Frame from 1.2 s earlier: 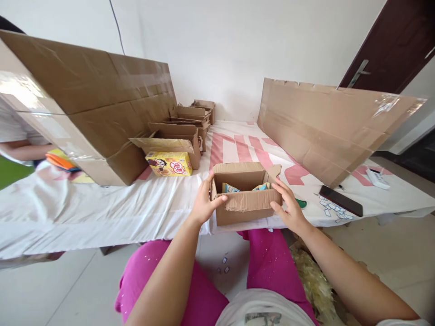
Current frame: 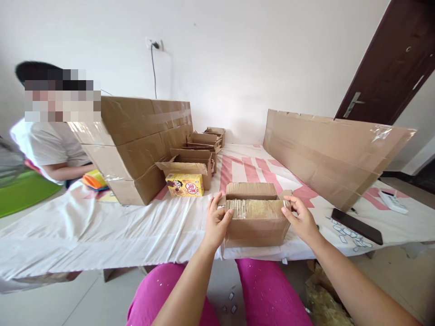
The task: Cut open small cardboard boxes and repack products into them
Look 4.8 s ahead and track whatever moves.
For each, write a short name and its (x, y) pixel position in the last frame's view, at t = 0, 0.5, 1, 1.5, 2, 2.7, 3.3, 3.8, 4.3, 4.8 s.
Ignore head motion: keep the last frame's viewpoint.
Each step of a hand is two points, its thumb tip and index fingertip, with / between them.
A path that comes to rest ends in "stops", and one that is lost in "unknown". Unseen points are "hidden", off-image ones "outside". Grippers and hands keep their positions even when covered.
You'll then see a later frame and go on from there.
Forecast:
left hand: (232, 209)/(227, 223) (243, 217)/(233, 225) (241, 216)/(237, 220) (241, 217)/(236, 223) (241, 216)/(237, 219) (242, 216)/(237, 219) (241, 215)/(238, 214) stops
right hand: (283, 207)/(284, 198) (284, 208)/(282, 200) (278, 208)/(274, 202) (268, 207)/(266, 206) (266, 207)/(261, 204) (268, 204)/(261, 205) (266, 205)/(263, 206) (265, 206)/(265, 204) (265, 209)/(263, 212) (263, 220)/(261, 229)

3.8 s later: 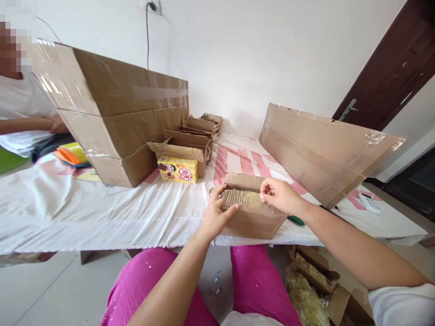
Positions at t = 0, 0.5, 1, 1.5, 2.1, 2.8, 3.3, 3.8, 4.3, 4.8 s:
left hand: (238, 204)/(234, 202) (238, 205)/(234, 204) (238, 206)/(236, 203) (238, 206)/(237, 205) (247, 196)/(245, 203) (241, 194)/(245, 199) (237, 192)/(239, 197) (247, 200)/(247, 200) (245, 220)/(245, 217) (246, 222)/(246, 216)
right hand: (262, 196)/(263, 195) (262, 200)/(261, 203) (260, 210)/(258, 218) (256, 198)/(257, 204) (257, 200)/(257, 204) (254, 208)/(252, 212) (292, 219)/(290, 219) (310, 311)/(312, 320) unknown

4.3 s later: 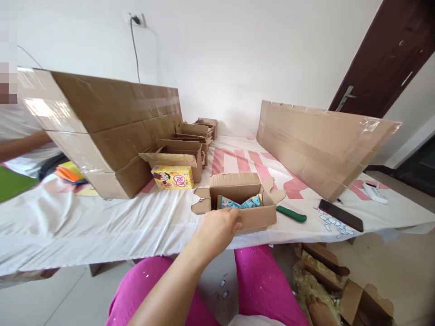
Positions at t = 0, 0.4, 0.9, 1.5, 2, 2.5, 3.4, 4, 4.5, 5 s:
small brown cardboard box: (241, 204) (240, 205) (240, 203) (241, 206) (243, 213) (243, 213) (239, 214) (240, 214) stops
left hand: (237, 223)/(238, 220) (239, 225)/(239, 219) (239, 223)/(239, 221) (214, 196)/(212, 187) (214, 200)/(215, 194) (213, 200)/(214, 197) stops

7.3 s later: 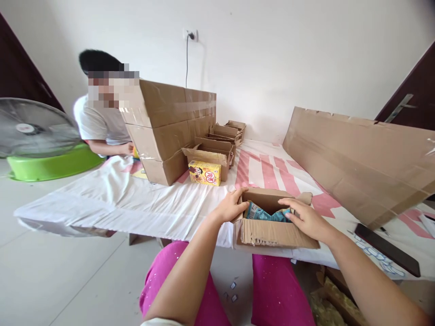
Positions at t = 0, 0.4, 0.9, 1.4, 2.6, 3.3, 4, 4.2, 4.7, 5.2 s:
small brown cardboard box: (271, 220) (274, 220) (273, 224) (226, 199) (207, 185) (199, 178) stops
blue and white snack packet: (268, 215) (268, 215) (263, 217) (300, 180) (283, 212) (283, 211) (264, 218) (264, 218) (273, 211) (266, 213)
left hand: (247, 204)/(249, 190) (252, 207)/(250, 187) (245, 207)/(249, 189) (199, 191)/(201, 173) (211, 204)/(208, 208) (229, 208)/(225, 212) (255, 214)/(248, 200) (250, 202)/(249, 206) (249, 199)/(249, 200) (241, 205)/(241, 208)
right hand: (288, 212)/(279, 205) (281, 220)/(272, 205) (277, 221)/(279, 224) (318, 187)/(320, 185) (285, 219)/(292, 211) (287, 218)/(296, 211) (284, 218)/(289, 210) (286, 216)/(283, 217) (300, 217)/(295, 220) (299, 217)/(295, 215)

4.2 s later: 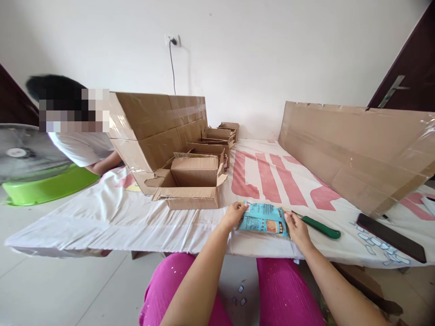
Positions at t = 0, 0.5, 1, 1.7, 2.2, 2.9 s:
blue and white snack packet: (263, 219) (271, 211) (265, 213) (267, 216) (263, 186) (244, 191)
left hand: (247, 204)/(247, 208) (245, 201)/(245, 202) (239, 208)/(239, 211) (246, 217)/(246, 217) (237, 200)/(233, 196) (238, 205)/(235, 201)
right hand: (285, 214)/(282, 215) (299, 214)/(295, 218) (299, 214)/(294, 212) (285, 210)/(281, 215) (268, 186)/(270, 184) (249, 194)/(253, 194)

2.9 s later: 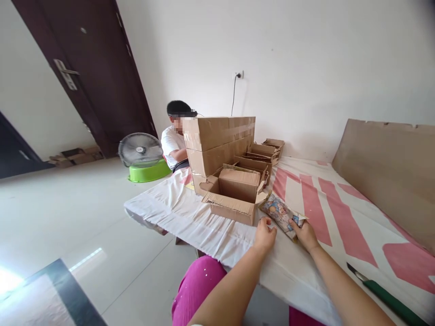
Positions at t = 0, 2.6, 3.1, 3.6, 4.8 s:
blue and white snack packet: (283, 216) hidden (226, 221) (226, 219) (236, 226)
right hand: (289, 220)/(293, 221) (428, 279)/(423, 278) (249, 237)/(253, 226) (250, 244)/(249, 233) (256, 233)/(257, 231)

